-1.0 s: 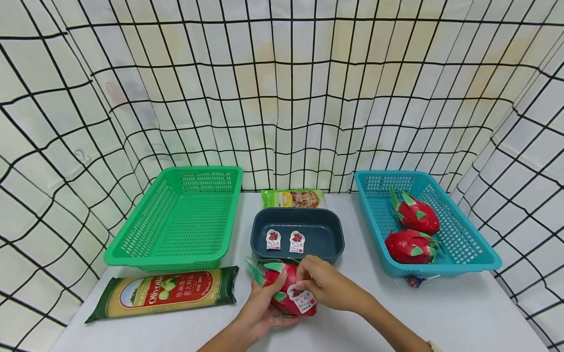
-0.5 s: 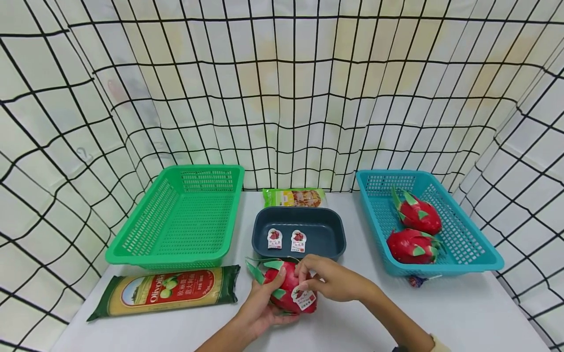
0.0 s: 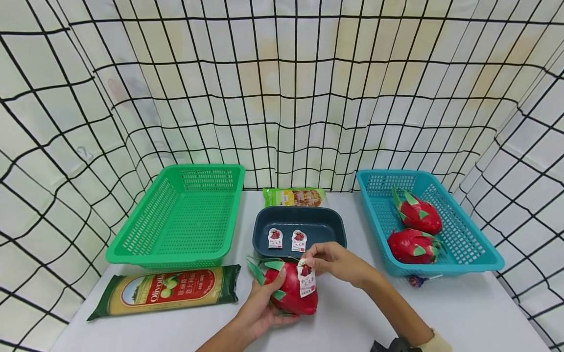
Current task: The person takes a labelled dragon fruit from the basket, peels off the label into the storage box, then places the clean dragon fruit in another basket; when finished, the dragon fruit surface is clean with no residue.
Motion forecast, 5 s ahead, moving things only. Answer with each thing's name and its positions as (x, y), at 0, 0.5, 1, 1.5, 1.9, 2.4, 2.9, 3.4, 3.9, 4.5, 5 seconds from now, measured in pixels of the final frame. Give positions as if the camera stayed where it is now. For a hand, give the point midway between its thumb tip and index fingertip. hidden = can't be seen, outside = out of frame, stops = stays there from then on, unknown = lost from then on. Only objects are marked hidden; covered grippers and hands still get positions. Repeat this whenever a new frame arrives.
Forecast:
red dragon fruit with green tips: (286, 287) (288, 287) (289, 286) (289, 286) (290, 285) (290, 286) (290, 288) (297, 309) (327, 304) (382, 217) (397, 202)
white and red fruit label sticker: (306, 277) (316, 238) stops
right hand: (294, 262) (307, 227) (306, 228) (306, 233) (308, 234) (309, 230) (307, 222) (359, 200) (450, 203) (467, 229) (467, 229)

